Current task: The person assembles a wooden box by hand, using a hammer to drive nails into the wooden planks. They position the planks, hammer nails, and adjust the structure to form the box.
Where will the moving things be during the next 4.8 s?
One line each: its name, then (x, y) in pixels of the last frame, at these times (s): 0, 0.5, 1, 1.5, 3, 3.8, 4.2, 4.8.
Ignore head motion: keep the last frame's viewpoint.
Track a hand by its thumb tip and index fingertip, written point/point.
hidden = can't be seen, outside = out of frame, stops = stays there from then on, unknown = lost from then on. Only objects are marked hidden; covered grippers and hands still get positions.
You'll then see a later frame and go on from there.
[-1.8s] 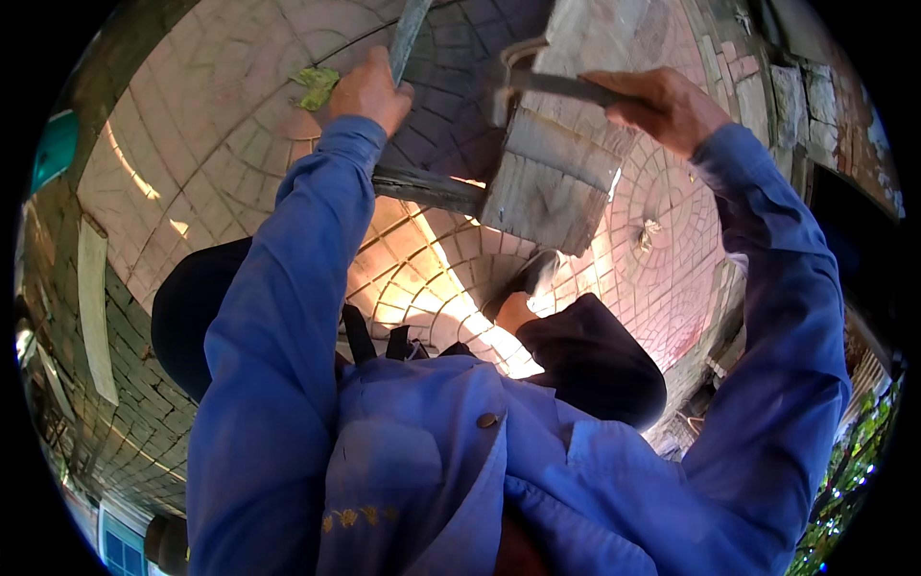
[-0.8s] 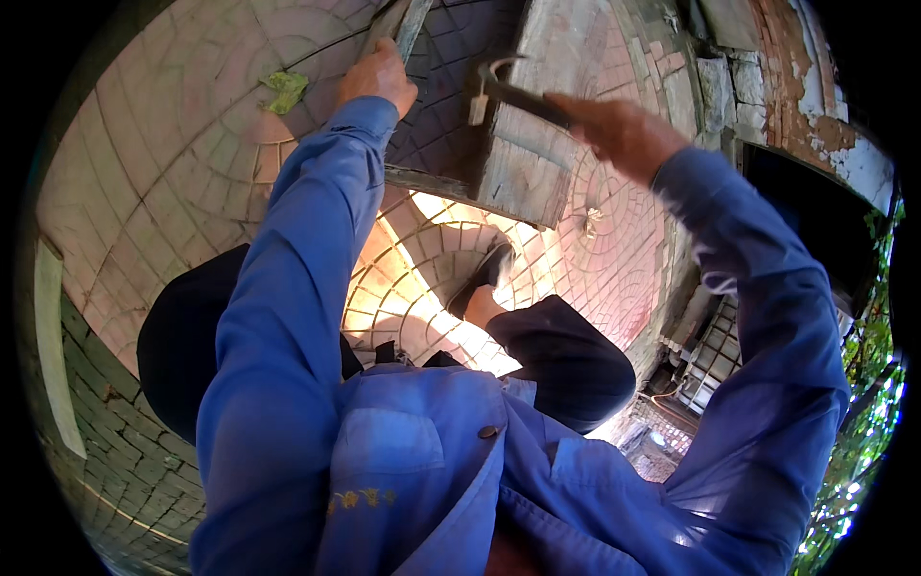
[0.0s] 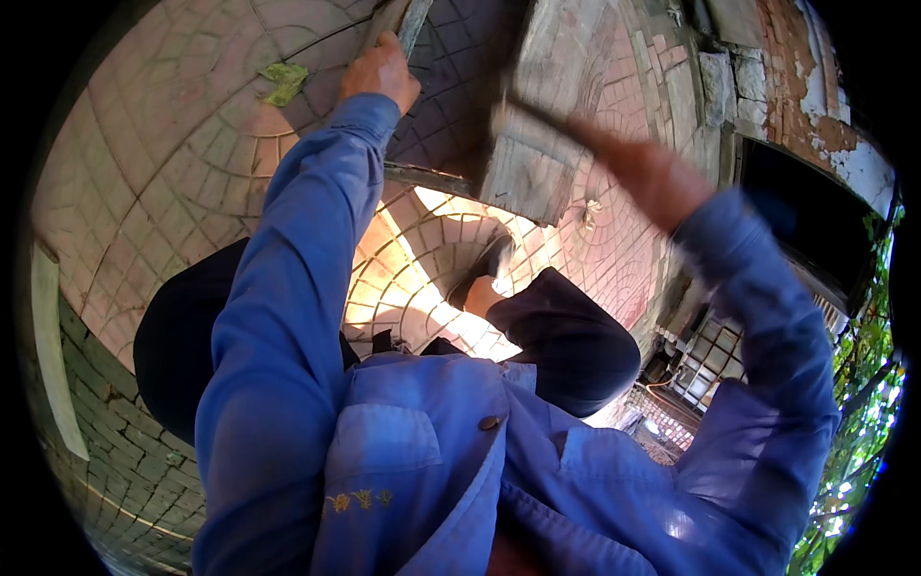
claw hammer: (540, 115) (572, 170) (565, 260) (517, 267) (530, 239) (575, 277) (674, 307) (687, 263)
left hand: (412, 72)/(393, 53) (403, 73)/(386, 53) (455, 147)/(431, 147) (441, 145)/(418, 147) stops
right hand: (612, 169)/(585, 133) (614, 232)/(607, 191) (536, 309)/(537, 307) (495, 300)/(495, 300) (524, 285)/(515, 296) (544, 314)/(527, 315) (615, 333)/(577, 328) (649, 326)/(612, 319)

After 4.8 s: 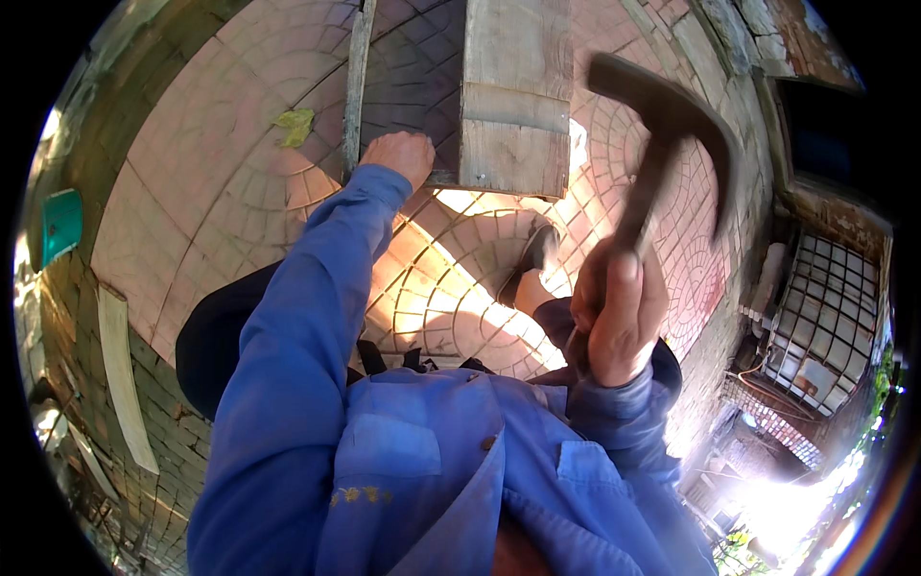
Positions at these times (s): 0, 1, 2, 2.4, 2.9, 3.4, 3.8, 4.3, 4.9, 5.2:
claw hammer: (659, 161) (512, 207) (533, 216) (566, 217) (495, 228) (474, 229) (452, 296) (496, 278) (505, 260) (505, 260)
wooden box: (460, 79) (468, 77) (473, 81) (461, 78) (453, 55) (456, 41) stops
left hand: (427, 142)/(413, 153) (426, 140)/(411, 151) (428, 143)/(412, 154) (425, 141)/(410, 152) (417, 138)/(398, 147) (407, 223)/(408, 195) (399, 293)/(387, 282) (435, 212)/(431, 188) (513, 121)/(512, 79) (518, 125)/(517, 84)
right hand: (630, 250)/(594, 257) (531, 253)/(534, 272) (531, 256)/(535, 262) (537, 266)/(543, 262) (485, 260)/(497, 264) (466, 259)/(469, 257) (457, 287)/(456, 284) (507, 272)/(506, 273) (540, 148)/(539, 148) (537, 136)/(538, 137)

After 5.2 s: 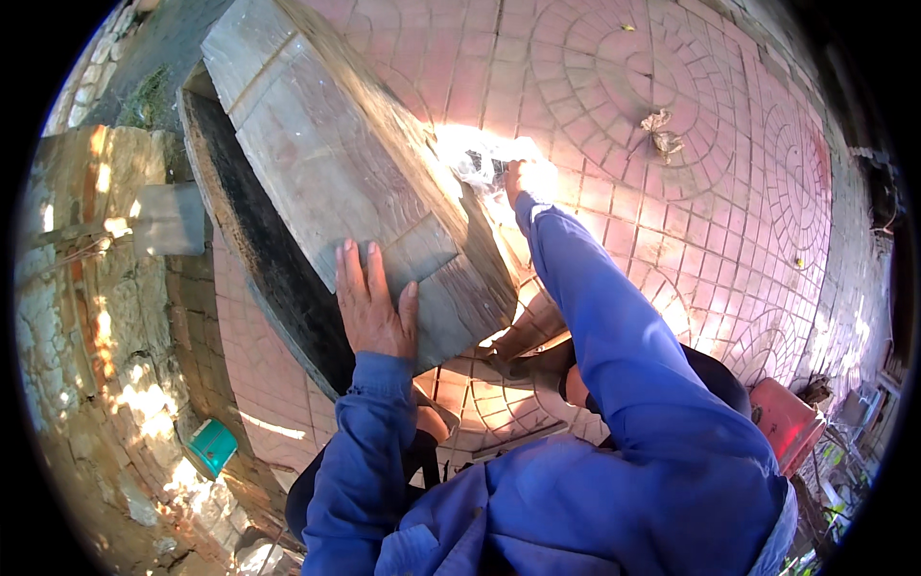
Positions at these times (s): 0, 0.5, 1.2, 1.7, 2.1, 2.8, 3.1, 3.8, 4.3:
claw hammer: (530, 350) (530, 350) (530, 350) (530, 350) (530, 350) (549, 332) (551, 332) (558, 401) (510, 404)
small metal nail: hidden hidden hidden (512, 282) (495, 423) (442, 315) (445, 327) (456, 312) (463, 320)
left hand: (410, 283)/(372, 247) (408, 284)/(372, 248) (407, 281)/(371, 246) (418, 296)/(402, 267) (490, 423)/(494, 411) (447, 320)/(443, 321) (452, 328)/(446, 328) (458, 313)/(453, 312) (461, 321)/(457, 324)
right hand: (510, 171)/(514, 169) (509, 175)/(513, 172) (511, 172)/(509, 168) (524, 275)/(519, 278) (508, 422)/(507, 426) (552, 335)/(545, 327) (553, 336)/(554, 331) (563, 441)/(571, 438) (537, 449)/(555, 432)

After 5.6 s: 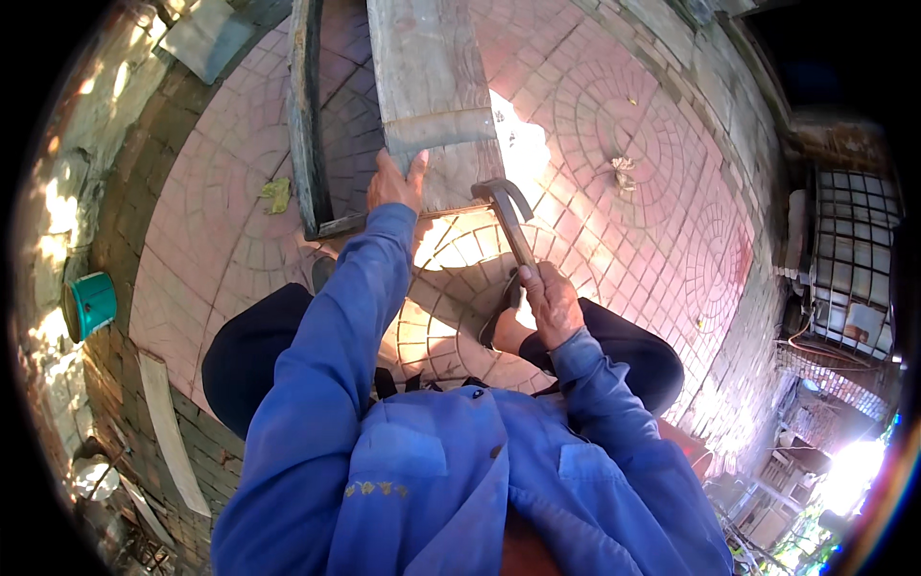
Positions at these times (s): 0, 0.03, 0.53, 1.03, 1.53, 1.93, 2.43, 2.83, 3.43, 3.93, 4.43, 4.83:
claw hammer: (511, 226) (509, 224) (515, 235) (512, 229) (502, 227) (629, 249) (624, 296) (654, 154) (733, 226) (662, 168) (560, 200) (503, 225)
right hand: (525, 271)/(529, 273) (526, 271)/(530, 274) (522, 285)/(527, 297) (519, 271)/(524, 280) (512, 272)/(524, 280) (574, 302)/(556, 293) (566, 303)/(551, 310) (597, 263)/(569, 263) (629, 282)/(593, 267) (590, 254)/(570, 254) (540, 261)/(538, 258) (511, 270)/(521, 275)

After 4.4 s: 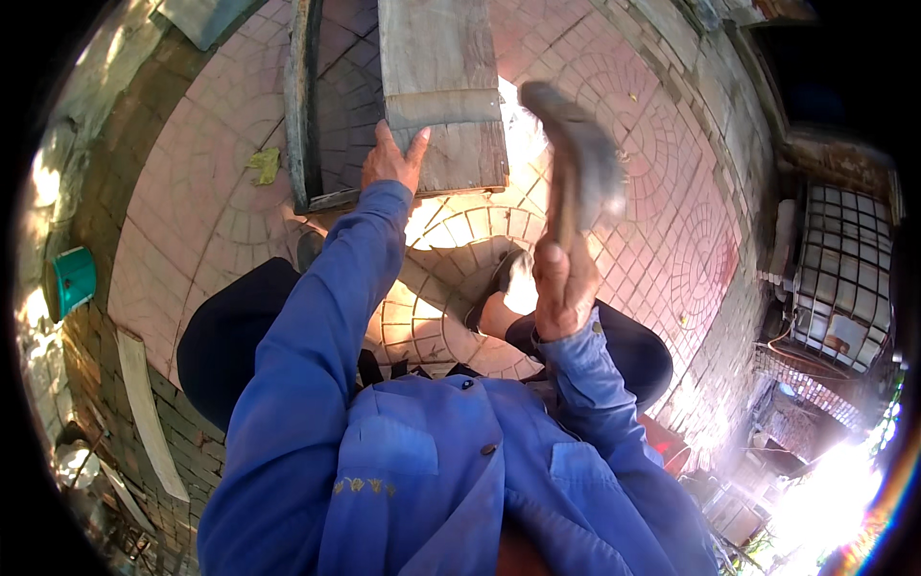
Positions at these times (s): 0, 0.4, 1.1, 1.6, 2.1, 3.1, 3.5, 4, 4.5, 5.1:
claw hammer: (571, 187) (505, 209) (606, 249) hidden hidden (539, 221) stops
wooden box: (394, 84) (394, 84) (394, 84) (394, 84) (394, 84) (396, 6) (391, 2) (376, 26) (300, 117) (252, 166)
left hand: (430, 131)/(382, 122) (435, 135)/(387, 125) (660, 498)/(654, 492) (624, 510)/(620, 500) (623, 527)/(623, 511) (333, 19)/(298, 15) (316, 20)/(307, 19) (303, 51)/(296, 47) (242, 176)/(231, 177) (226, 219)/(217, 226)
right hand: (547, 246)/(543, 243) (509, 254)/(517, 260) (585, 245)/(593, 236) (551, 192)/(562, 184) (546, 193)/(556, 185) (485, 180)/(466, 198) (484, 180)/(469, 193) (495, 195)/(481, 202) (503, 222)/(498, 221) (518, 218)/(520, 224)

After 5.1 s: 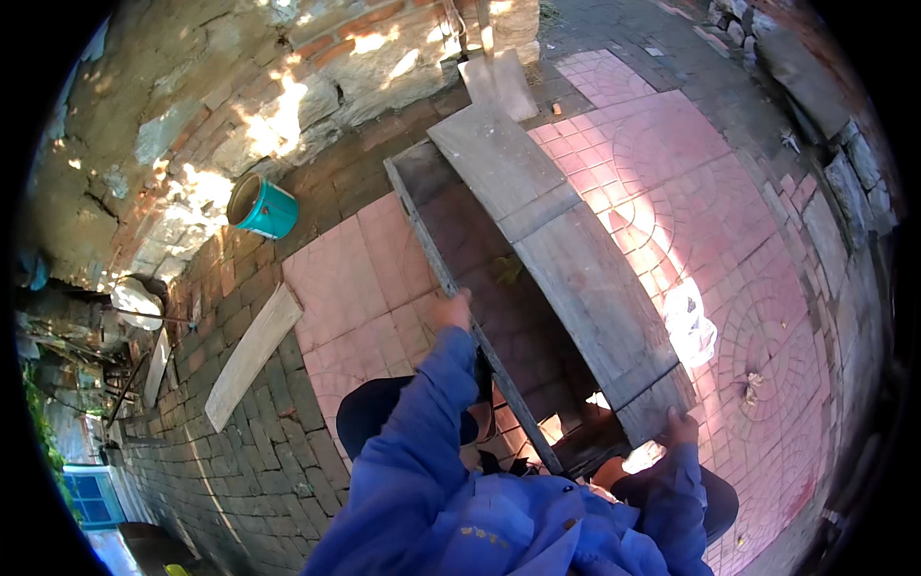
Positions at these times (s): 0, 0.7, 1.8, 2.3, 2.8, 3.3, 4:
wooden box: (535, 285) (528, 286) (564, 228) (580, 262) (564, 258) (531, 257) (489, 274)
left hand: (461, 294)/(445, 293) (437, 319)/(447, 295) (452, 271)/(444, 239) (476, 318)/(458, 293) (436, 319)/(428, 299) (467, 332)/(474, 295) (430, 461)/(421, 456)
right hand: (668, 406)/(666, 411) (661, 407)/(668, 401) (614, 361)/(636, 346) (653, 354)/(666, 344) (659, 345)/(653, 347) (679, 327)/(668, 330) (522, 396)/(532, 377)

